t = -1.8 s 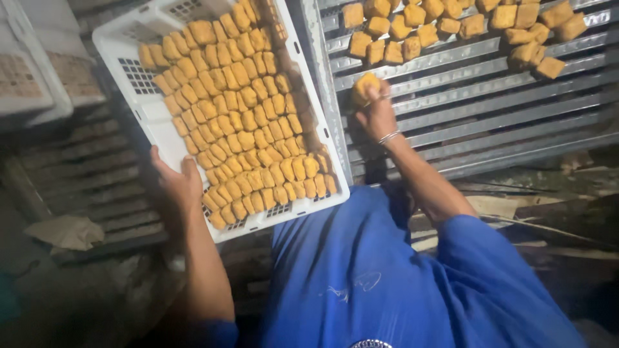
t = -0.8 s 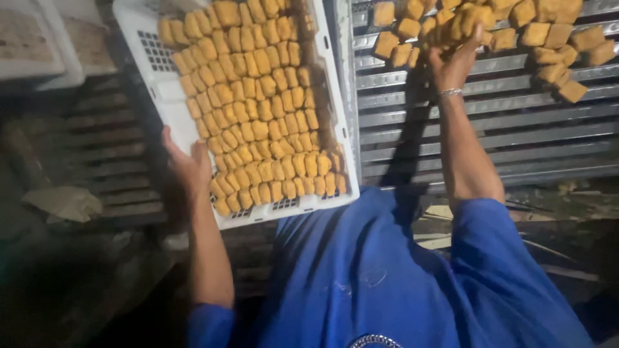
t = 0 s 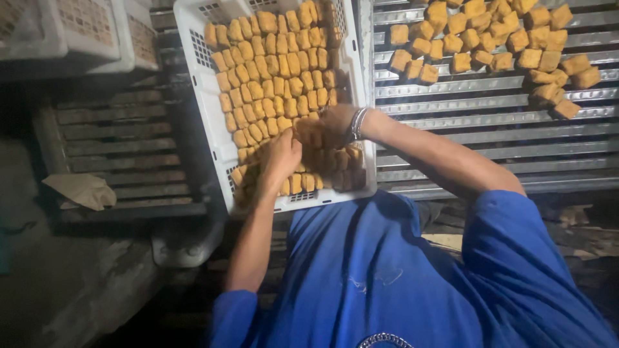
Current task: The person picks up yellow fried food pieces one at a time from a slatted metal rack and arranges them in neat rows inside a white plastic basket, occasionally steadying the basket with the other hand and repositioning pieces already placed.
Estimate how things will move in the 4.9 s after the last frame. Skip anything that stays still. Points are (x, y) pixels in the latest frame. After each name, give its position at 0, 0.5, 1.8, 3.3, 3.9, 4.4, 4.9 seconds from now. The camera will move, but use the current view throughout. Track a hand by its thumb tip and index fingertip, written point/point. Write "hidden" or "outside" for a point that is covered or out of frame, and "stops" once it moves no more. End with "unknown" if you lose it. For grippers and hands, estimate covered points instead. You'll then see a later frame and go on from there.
bunch of yellow fried tofu pieces: hidden hidden (468, 62) (444, 55) (403, 43) (420, 15) (259, 145)
left hand: (294, 141)/(292, 135) (297, 143)/(288, 126) (299, 176)/(280, 152) (305, 178)/(282, 153) (309, 174)/(287, 150) (307, 171)/(288, 149) (243, 127)/(245, 124)
right hand: (320, 145)/(303, 126) (306, 137)/(300, 126) (446, 74)/(469, 56) (421, 73)/(452, 46) (393, 54)/(410, 31) (380, 38)/(412, 10) (277, 159)/(250, 149)

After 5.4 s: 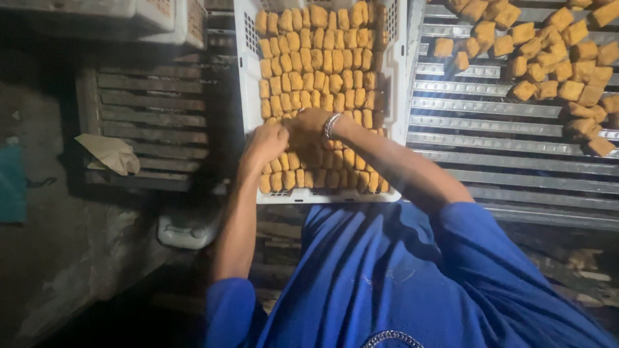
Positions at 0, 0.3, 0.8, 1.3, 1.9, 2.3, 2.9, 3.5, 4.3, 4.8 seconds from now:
pile of yellow fried tofu cubes: (546, 53) (546, 53) (546, 53) (546, 53) outside outside outside outside (562, 46) (525, 73)
left hand: (285, 129)/(281, 132) (281, 143)/(277, 129) (302, 134)/(298, 132) (373, 73)/(372, 59) outside outside outside (511, 82)/(521, 58) (363, 120)/(364, 112) (213, 108)/(210, 100)
right hand: (289, 137)/(289, 127) (291, 142)/(284, 132) (535, 109)/(543, 101) (597, 110)/outside outside outside outside (545, 53)/(563, 44) (492, 128)/(514, 109) (451, 181)/(457, 176)

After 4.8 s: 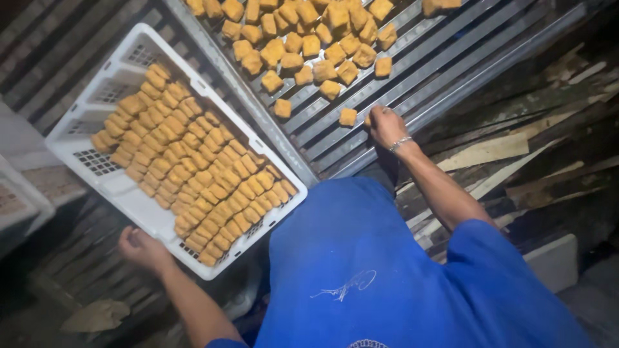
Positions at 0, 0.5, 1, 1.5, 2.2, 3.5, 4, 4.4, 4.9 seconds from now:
bunch of yellow fried tofu pieces: (370, 119) (390, 70) (371, 56) (381, 45) (408, 66) (349, 70) (338, 62) (214, 132) (230, 148)
left hand: (135, 231)/(129, 226) (150, 216)/(140, 214) (152, 220)/(144, 219) (154, 221)/(148, 220) (152, 218)/(150, 216) (156, 218)/(154, 216) (159, 210)/(156, 207) (170, 168)/(165, 161) (218, 159)/(216, 150)
right hand: (371, 123)/(372, 114) (379, 76)/(394, 64) (366, 70)/(375, 50) (369, 54)/(397, 26) (396, 80)/(419, 56) (343, 85)/(362, 52) (326, 85)/(350, 42) (248, 138)/(216, 121) (243, 149)/(235, 154)

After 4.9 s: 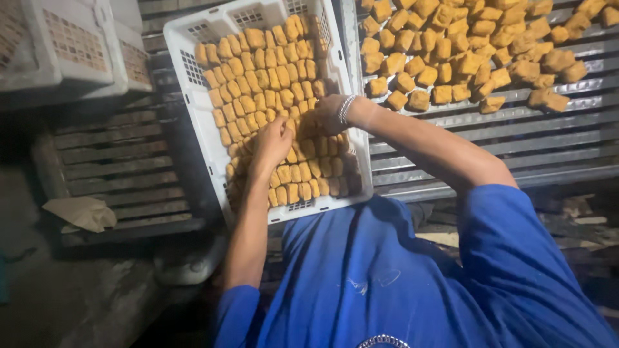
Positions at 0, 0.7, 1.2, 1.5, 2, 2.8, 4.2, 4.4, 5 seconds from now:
bunch of yellow fried tofu pieces: hidden (394, 71) (480, 70) (464, 69) (459, 66) (393, 90) (402, 90) (419, 82) (249, 132)
left hand: (287, 128)/(287, 119) (280, 137)/(277, 126) (277, 143)/(273, 128) (277, 144)/(273, 130) (277, 144)/(275, 131) (278, 143)/(276, 129) (283, 138)/(275, 121) (277, 135)/(269, 120) (229, 105)/(226, 102)
right hand: (316, 131)/(302, 132) (386, 86)/(389, 64) (468, 71)/(487, 67) (452, 71)/(480, 56) (451, 75)/(467, 50) (385, 109)/(396, 76) (384, 111)/(413, 78) (397, 99)/(445, 67) (270, 147)/(246, 142)

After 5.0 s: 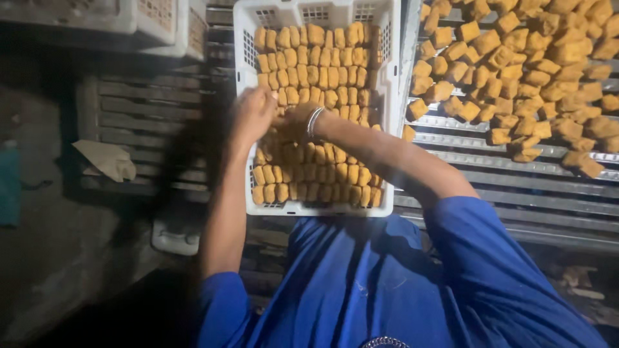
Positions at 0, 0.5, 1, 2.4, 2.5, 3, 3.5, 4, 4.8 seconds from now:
bunch of yellow fried tofu pieces: (282, 124) (284, 136) (273, 136) hidden hidden hidden hidden hidden hidden
bunch of yellow fried tofu pieces: hidden hidden hidden (505, 190) (503, 191) (484, 179) (474, 165) (451, 175) (498, 110)
left hand: (274, 94)/(271, 90) (279, 125)/(270, 134) (263, 137)/(254, 133) (225, 101)/(209, 83) (227, 99)/(211, 81) (231, 98)/(219, 83) (229, 99)/(219, 85) (230, 99)/(220, 85) (231, 104)/(221, 91)
right hand: (299, 143)/(278, 132) (283, 147)/(285, 139) (433, 77)/(440, 73) (495, 191)/(514, 186) (490, 197)/(507, 192) (472, 185)/(489, 178) (458, 176)/(480, 161) (442, 186)/(454, 170) (483, 135)/(498, 106)

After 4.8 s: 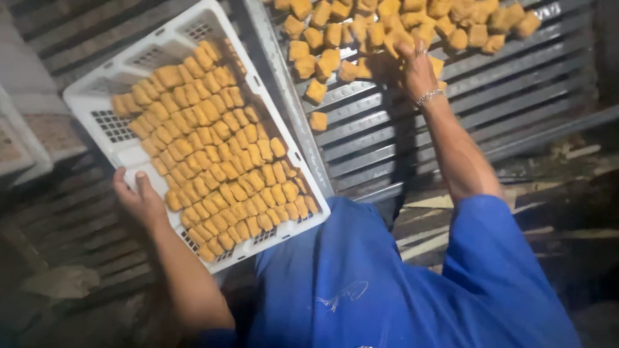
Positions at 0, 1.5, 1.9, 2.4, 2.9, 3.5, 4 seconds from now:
bunch of yellow fried tofu pieces: (399, 43) (237, 122) (238, 132) (244, 136) stops
bunch of yellow fried tofu pieces: hidden hidden hidden hidden (430, 70) (413, 69) (396, 62)
left hand: (139, 175)/(122, 167) (228, 133)/(224, 122) (230, 140)/(228, 139) (221, 151)/(211, 140) stops
right hand: (399, 73)/(396, 40) (244, 137)/(213, 120) (242, 143)/(234, 134) (413, 59)/(428, 38) (428, 88)/(436, 70) (403, 77)/(421, 58) (375, 68)/(404, 47)

